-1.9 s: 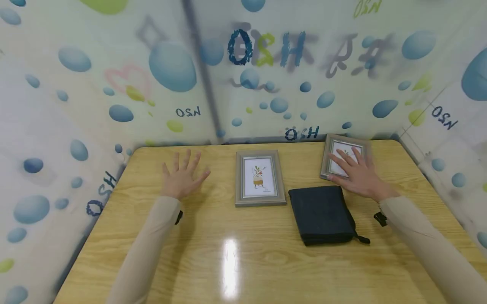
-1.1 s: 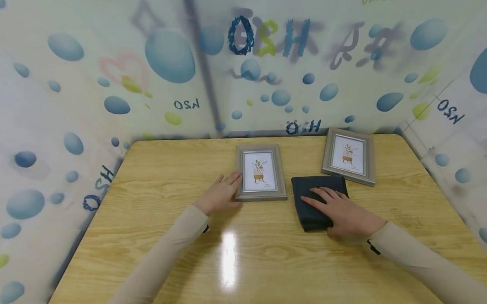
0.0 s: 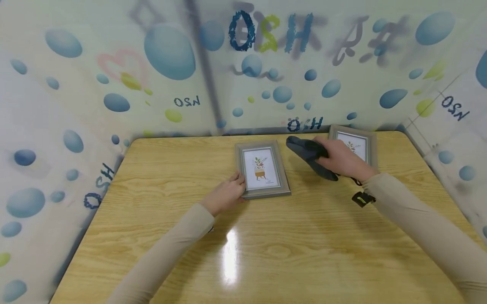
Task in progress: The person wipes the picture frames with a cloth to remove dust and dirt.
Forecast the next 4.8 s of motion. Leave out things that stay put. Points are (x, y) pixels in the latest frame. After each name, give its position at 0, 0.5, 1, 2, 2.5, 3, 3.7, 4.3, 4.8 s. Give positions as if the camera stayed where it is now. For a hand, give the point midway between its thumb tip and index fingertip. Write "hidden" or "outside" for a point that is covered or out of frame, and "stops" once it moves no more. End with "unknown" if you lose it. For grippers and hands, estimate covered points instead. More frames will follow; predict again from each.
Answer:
dark gray folded cloth: (311, 157) (284, 142) (285, 150) (285, 147) (258, 151) (284, 151) (257, 155) (296, 150) (294, 173)
gray picture frame with plant print: (262, 169) (273, 180) (275, 181) (274, 181) (276, 180) stops
left hand: (241, 192) (250, 204) (252, 201) (252, 201) (254, 199) (254, 199) (254, 201) (252, 199) (250, 199)
right hand: (309, 152) (281, 145) (271, 153) (274, 151) (248, 157) (278, 159) (249, 163) (292, 155) (292, 182)

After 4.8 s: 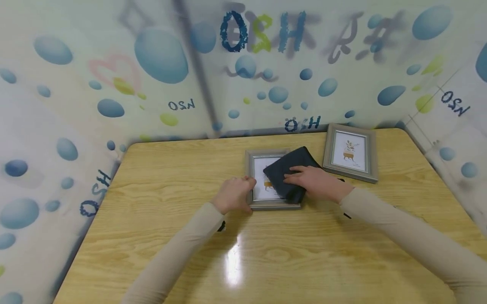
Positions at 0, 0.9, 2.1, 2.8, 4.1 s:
dark gray folded cloth: (292, 174) (289, 161) (290, 156) (299, 177) (302, 183)
right hand: (290, 183) (288, 170) (286, 164) (287, 179) (291, 179)

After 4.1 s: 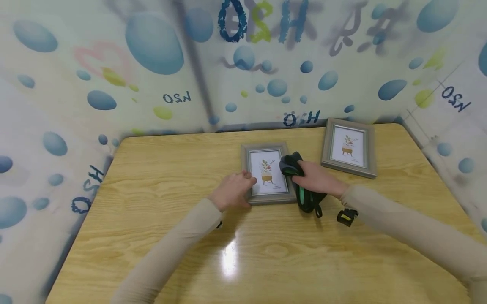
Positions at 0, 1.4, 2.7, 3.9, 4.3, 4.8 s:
dark gray folded cloth: (301, 180) (251, 152) (276, 154) (289, 157) (266, 164) (282, 161)
right hand: (290, 175) (245, 162) (273, 166) (279, 168) (257, 171) (275, 176)

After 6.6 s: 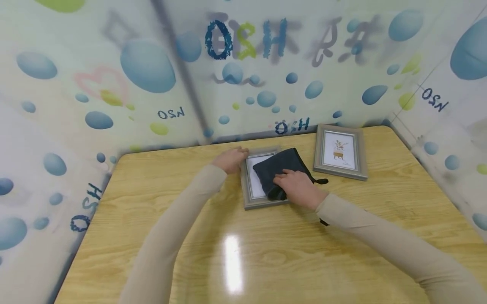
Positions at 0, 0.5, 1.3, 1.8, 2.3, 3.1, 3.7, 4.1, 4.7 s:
dark gray folded cloth: (281, 172) (255, 180) (262, 183) (286, 181) (287, 182) (265, 194) (256, 196) (271, 189) (263, 206)
right hand: (275, 185) (256, 192) (258, 195) (282, 196) (281, 196) (263, 207) (259, 206) (274, 201) (259, 220)

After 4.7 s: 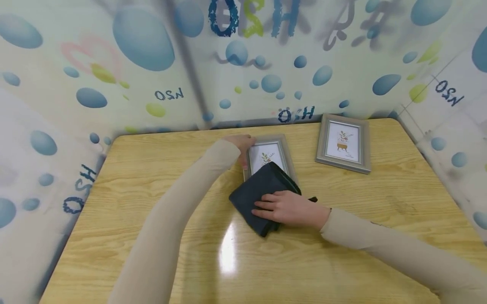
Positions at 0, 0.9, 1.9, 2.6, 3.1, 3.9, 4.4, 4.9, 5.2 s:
dark gray folded cloth: (264, 198) (287, 197) (295, 192) (263, 167) (252, 152) (253, 167) (254, 138) (261, 149) (256, 159)
left hand: (247, 154) (248, 153) (247, 154) (256, 194) (259, 192) (260, 197) (257, 195) (253, 191) (253, 193)
right hand: (258, 211) (285, 208) (294, 202) (263, 173) (243, 159) (248, 178) (246, 145) (254, 160) (251, 165)

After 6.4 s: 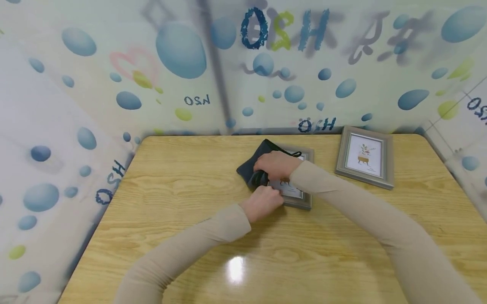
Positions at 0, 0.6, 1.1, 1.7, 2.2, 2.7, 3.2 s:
dark gray folded cloth: (262, 164) (267, 151) (260, 168) (271, 164) (282, 176) (276, 185) (276, 175)
left hand: (271, 201) (273, 203) (273, 203) (273, 202) (263, 172) (265, 154) (263, 156)
right hand: (257, 173) (260, 163) (257, 176) (268, 172) (276, 186) (278, 193) (273, 186)

